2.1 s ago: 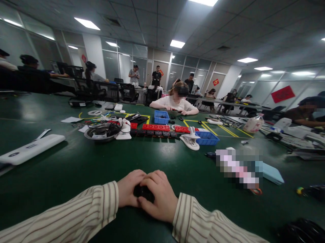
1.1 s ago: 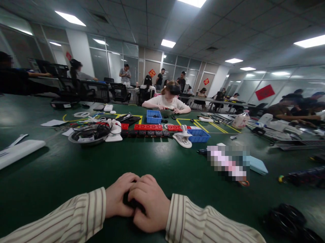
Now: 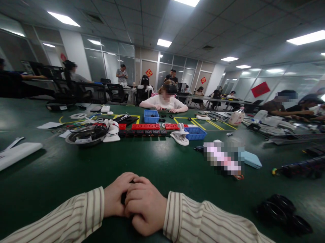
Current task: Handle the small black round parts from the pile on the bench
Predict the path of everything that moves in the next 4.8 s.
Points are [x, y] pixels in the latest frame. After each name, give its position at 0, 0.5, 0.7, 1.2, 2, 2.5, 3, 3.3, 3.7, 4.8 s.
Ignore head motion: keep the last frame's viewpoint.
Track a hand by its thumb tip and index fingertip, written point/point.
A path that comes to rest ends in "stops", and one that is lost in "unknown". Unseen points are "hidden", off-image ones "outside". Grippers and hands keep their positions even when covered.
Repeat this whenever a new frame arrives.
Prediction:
black round ring part: [129, 199] [134, 194] [133, 197] [132, 202] [129, 198] [135, 195] [127, 197] [132, 201] [134, 195] [132, 201]
left hand: [132, 214]/[143, 189] [137, 217]/[139, 185] [133, 206]/[139, 191] [136, 211]/[143, 181] [133, 212]/[142, 191] [138, 215]/[139, 185] [133, 210]/[138, 197] [137, 217]/[144, 186] [136, 210]/[139, 192] [133, 212]/[141, 196]
right hand: [131, 218]/[130, 217] [120, 207]/[134, 186] [127, 204]/[131, 191] [125, 218]/[120, 199] [131, 216]/[130, 217] [120, 207]/[134, 187] [130, 219]/[124, 213] [122, 220]/[125, 195] [125, 204]/[132, 194] [129, 208]/[128, 201]

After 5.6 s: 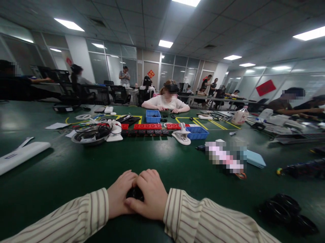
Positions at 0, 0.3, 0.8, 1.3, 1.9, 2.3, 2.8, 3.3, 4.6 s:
black round ring part: [135, 194] [131, 198] [135, 195] [134, 195] [137, 192] [135, 196] [135, 198] [133, 200] [135, 205]
left hand: [138, 207]/[140, 190] [134, 208]/[143, 192] [141, 216]/[143, 183] [135, 205]/[139, 189] [139, 217]/[142, 181] [135, 210]/[140, 190] [138, 222]/[144, 183] [134, 214]/[144, 195] [137, 223]/[147, 185]
right hand: [125, 204]/[135, 189] [133, 210]/[129, 207] [122, 209]/[130, 185] [131, 198]/[131, 191] [129, 198]/[132, 179] [130, 203]/[131, 191] [119, 215]/[132, 187] [132, 214]/[129, 204] [125, 221]/[127, 197]

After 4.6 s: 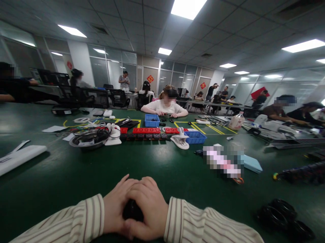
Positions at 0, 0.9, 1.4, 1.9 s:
black round ring part: [133, 211] [131, 211] [130, 206] [132, 204]
left hand: [134, 230]/[145, 190] [131, 230]/[144, 188] [129, 221]/[138, 203] [129, 238]/[141, 190]
right hand: [123, 228]/[125, 202] [123, 229]/[122, 204] [126, 217]/[127, 202] [125, 211]/[133, 192]

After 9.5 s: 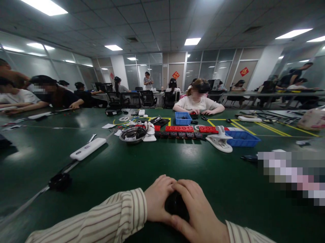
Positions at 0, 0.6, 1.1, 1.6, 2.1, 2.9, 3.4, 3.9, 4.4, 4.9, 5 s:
black round ring part: [176, 205] [169, 207] [173, 204] [163, 208] [163, 208] [167, 209] [164, 218] [168, 212] [168, 218] [167, 212] [165, 213]
left hand: [181, 228]/[183, 190] [180, 224]/[180, 197] [178, 222]/[180, 199] [178, 222]/[184, 200] [175, 217]/[182, 202] [183, 221]/[181, 201] [178, 230]/[187, 206] [176, 228]/[182, 209] [187, 242]/[187, 201] [174, 227]/[182, 209] [172, 227]/[182, 212]
right hand: [170, 219]/[169, 191] [179, 225]/[167, 222] [171, 211]/[175, 199] [170, 227]/[165, 206] [171, 217]/[171, 198] [168, 219]/[177, 197] [171, 230]/[167, 215] [171, 221]/[174, 206] [168, 237]/[168, 202] [174, 226]/[170, 213] [175, 228]/[170, 218]

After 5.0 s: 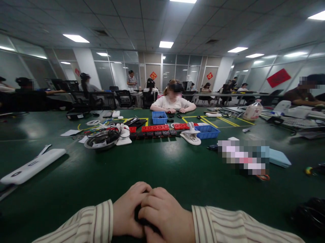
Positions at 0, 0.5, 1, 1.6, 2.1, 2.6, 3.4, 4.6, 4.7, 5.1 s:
black round ring part: [144, 216] [149, 213] [142, 215] [148, 206] [143, 204] [148, 201] [150, 203] [146, 211] [144, 210] [149, 211]
left hand: [145, 230]/[155, 211] [153, 241]/[158, 196] [146, 231]/[156, 214] [150, 224]/[157, 201] [146, 212]/[155, 193] [145, 210]/[152, 195] [153, 218]/[155, 194] [148, 222]/[152, 208] [150, 226]/[155, 208] [154, 238]/[159, 191]
right hand: [144, 231]/[140, 221] [145, 241]/[144, 200] [146, 234]/[141, 227] [140, 219]/[149, 200] [150, 216]/[137, 201] [144, 213]/[146, 194] [139, 216]/[147, 193] [148, 225]/[144, 216] [151, 232]/[145, 229] [142, 229]/[143, 200]

